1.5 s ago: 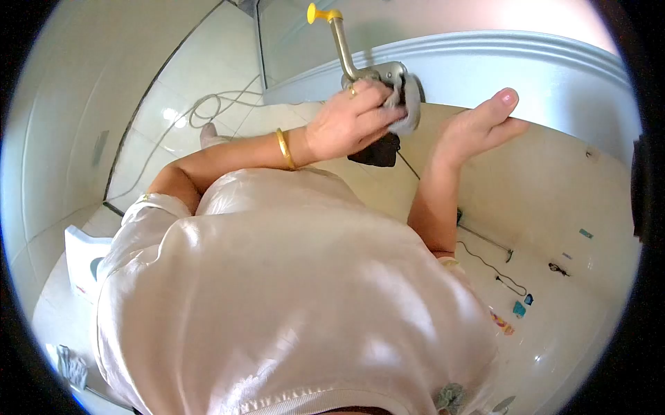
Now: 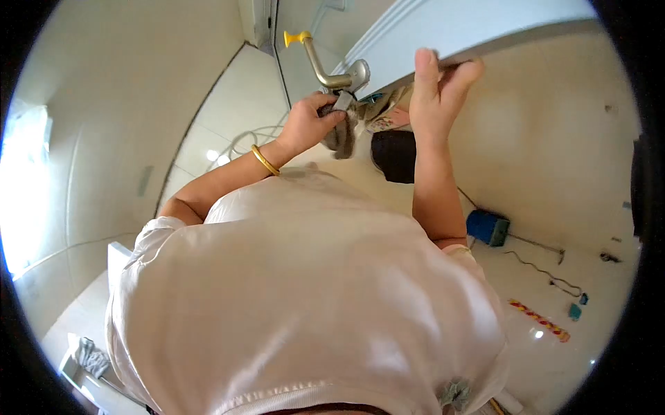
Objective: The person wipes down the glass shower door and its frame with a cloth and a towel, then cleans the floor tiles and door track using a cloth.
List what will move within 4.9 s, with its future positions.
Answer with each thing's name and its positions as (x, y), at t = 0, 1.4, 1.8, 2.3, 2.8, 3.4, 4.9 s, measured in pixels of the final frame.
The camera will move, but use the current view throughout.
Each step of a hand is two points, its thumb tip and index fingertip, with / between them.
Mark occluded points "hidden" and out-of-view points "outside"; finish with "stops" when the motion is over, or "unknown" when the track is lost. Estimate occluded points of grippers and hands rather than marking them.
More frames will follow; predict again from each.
gray cleaning cloth: (342, 122) (545, 42) hidden hidden hidden (422, 80) (367, 109)
frosted glass door with metal frame: (348, 26) hidden hidden hidden hidden outside outside
left hand: (341, 117)/(339, 105) (352, 111)/(329, 72) (357, 113)/(330, 69) (347, 107)/(322, 67) (341, 80)/(330, 64) (358, 100)/(349, 61) (360, 92)/(353, 58)

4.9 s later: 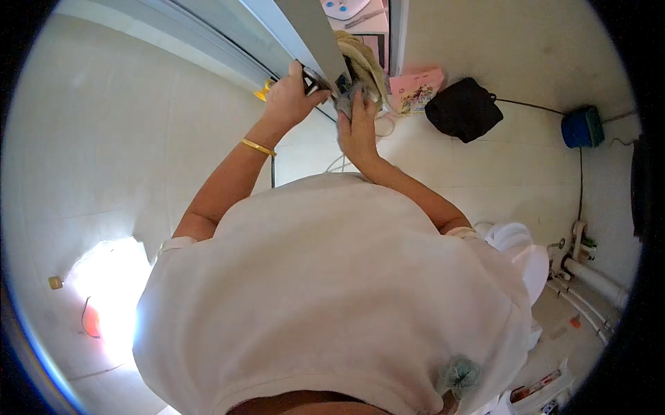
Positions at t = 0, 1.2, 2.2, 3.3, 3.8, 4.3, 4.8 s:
gray cleaning cloth: (351, 100) (333, 103) (360, 90) (363, 112) (326, 137) (299, 101) (281, 65)
frosted glass door with metal frame: (244, 26) (278, 42) (259, 32) (272, 46) (283, 52) (278, 16) (277, 10)
left hand: (328, 93)/(301, 75) (326, 88)/(303, 71) (329, 90)/(303, 68) (328, 89)/(302, 74) (269, 112)/(269, 108) (309, 120)/(285, 94) (294, 84)/(276, 72)
right hand: (342, 114)/(360, 88) (338, 124)/(337, 94) (367, 108)/(357, 82) (364, 128)/(363, 95) (329, 147)/(325, 118) (294, 10)/outside (277, 7)/outside

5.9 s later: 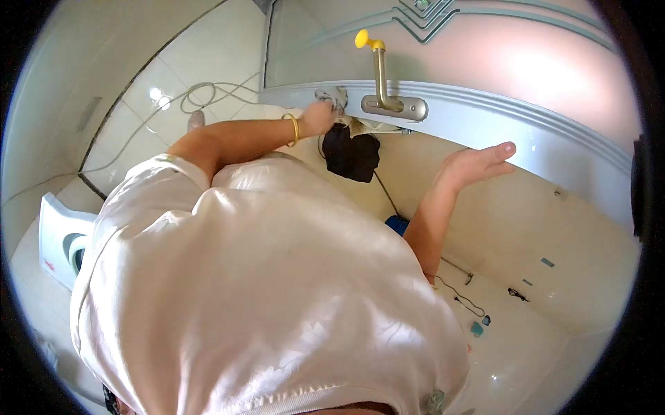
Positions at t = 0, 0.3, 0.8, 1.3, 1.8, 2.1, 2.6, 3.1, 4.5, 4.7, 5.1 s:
gray cleaning cloth: (334, 102) (350, 103) (341, 91) (322, 93) (309, 89) (308, 98) (265, 96) (266, 46) hidden hidden (272, 12)
frosted glass door with metal frame: (442, 41) (436, 34) (430, 26) (415, 32) (384, 46) (365, 57) (335, 69) (331, 56) hidden (334, 53) (330, 51)
left hand: (338, 112)/(327, 109) (353, 117)/(343, 112) (344, 108)/(338, 100) (323, 106)/(318, 104) (315, 104)/(314, 97) (304, 110)/(311, 96) (269, 101)/(267, 102) (267, 51)/(269, 53) unknown
right hand: (510, 146)/(513, 152) (513, 147)/(515, 151) (511, 146)/(508, 145) (503, 151)/(502, 141) (316, 126)/(325, 120) (309, 118)/(318, 112) (317, 122)/(333, 124) (311, 115)/(326, 119) unknown

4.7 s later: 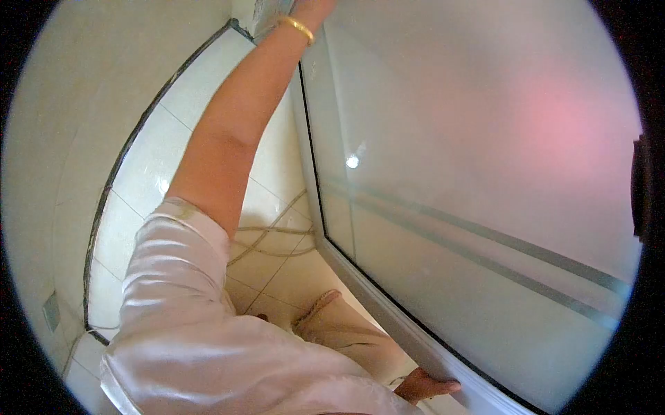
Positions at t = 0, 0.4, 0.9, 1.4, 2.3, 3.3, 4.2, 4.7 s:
gray cleaning cloth: hidden (297, 59) hidden (318, 45) (317, 151) (341, 130) (326, 226) outside
frosted glass door with metal frame: (478, 171) (476, 172) (505, 178) (530, 194) (485, 184) (494, 222) (521, 259) (607, 302)
left hand: outside (300, 58)/(298, 56) unknown
right hand: (464, 388)/(466, 358) (467, 387)/(462, 356) (430, 374)/(447, 353) (452, 370)/(456, 350) (463, 381)/(466, 356) (451, 366)/(457, 357) (452, 358)/(464, 346) (448, 385)/(479, 368)

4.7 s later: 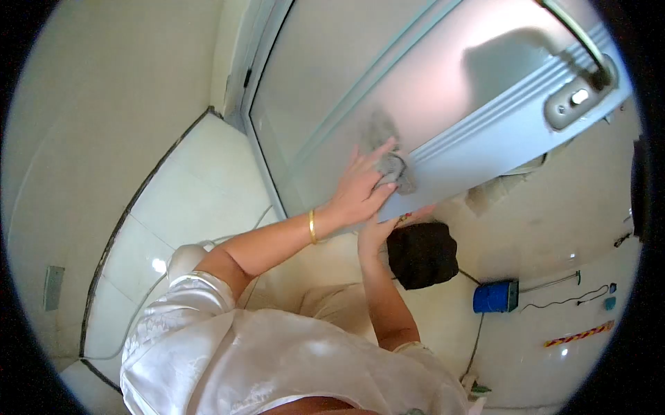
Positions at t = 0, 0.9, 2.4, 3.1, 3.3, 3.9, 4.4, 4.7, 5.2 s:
gray cleaning cloth: (390, 164) (406, 5) (300, 203) (255, 202) (229, 200) (154, 197) (102, 194) (77, 192) (68, 187)
frosted glass door with metal frame: (379, 88) (410, 45) (351, 146) (306, 186) (263, 215) (170, 225) (186, 109) (185, 77) (168, 73)
left hand: (388, 184)/(392, 164) (407, 22)/(402, 11) (297, 198)/(304, 198) (248, 202)/(257, 205) (217, 191)/(232, 181) (114, 164)/(101, 140) (74, 155)/(63, 142) (61, 152)/(51, 156) (53, 128)/(44, 157)
right hand: (371, 202)/(395, 196) (354, 215)/(376, 208) (352, 211)/(370, 207) (278, 240)/(307, 225) (250, 260)/(272, 226) (188, 252)/(177, 219) (219, 244)/(208, 223) (186, 237)/(174, 216) (155, 246)/(142, 214)

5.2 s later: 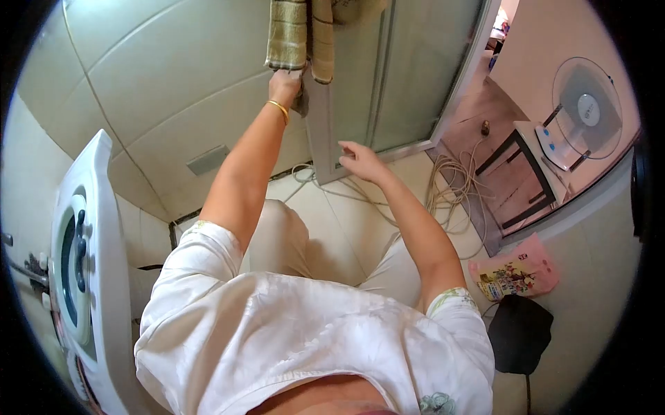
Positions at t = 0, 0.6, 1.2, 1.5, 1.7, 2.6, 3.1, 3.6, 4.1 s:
gray cleaning cloth: (300, 101) (350, 118) (346, 165) (339, 176) (342, 176) (381, 164) (423, 144) (405, 162) (353, 180)
frosted glass door with metal frame: (390, 73) (382, 95) (356, 116) (343, 103) stops
left hand: (309, 64)/(288, 77) (311, 106)/(296, 99) (304, 103)/(301, 100) (300, 102)/(291, 98) (301, 99)/(294, 95) (295, 87)/(282, 85) (305, 82)/(286, 79) (295, 85)/(268, 82) (304, 85)/(277, 79)
right hand: (341, 160)/(341, 142) (350, 117)/(352, 113) (342, 159)/(340, 161) (339, 167)/(333, 164) (353, 162)/(343, 160) (394, 154)/(388, 152) (423, 141)/(428, 145) (413, 154)/(415, 156) (359, 178)/(358, 176)

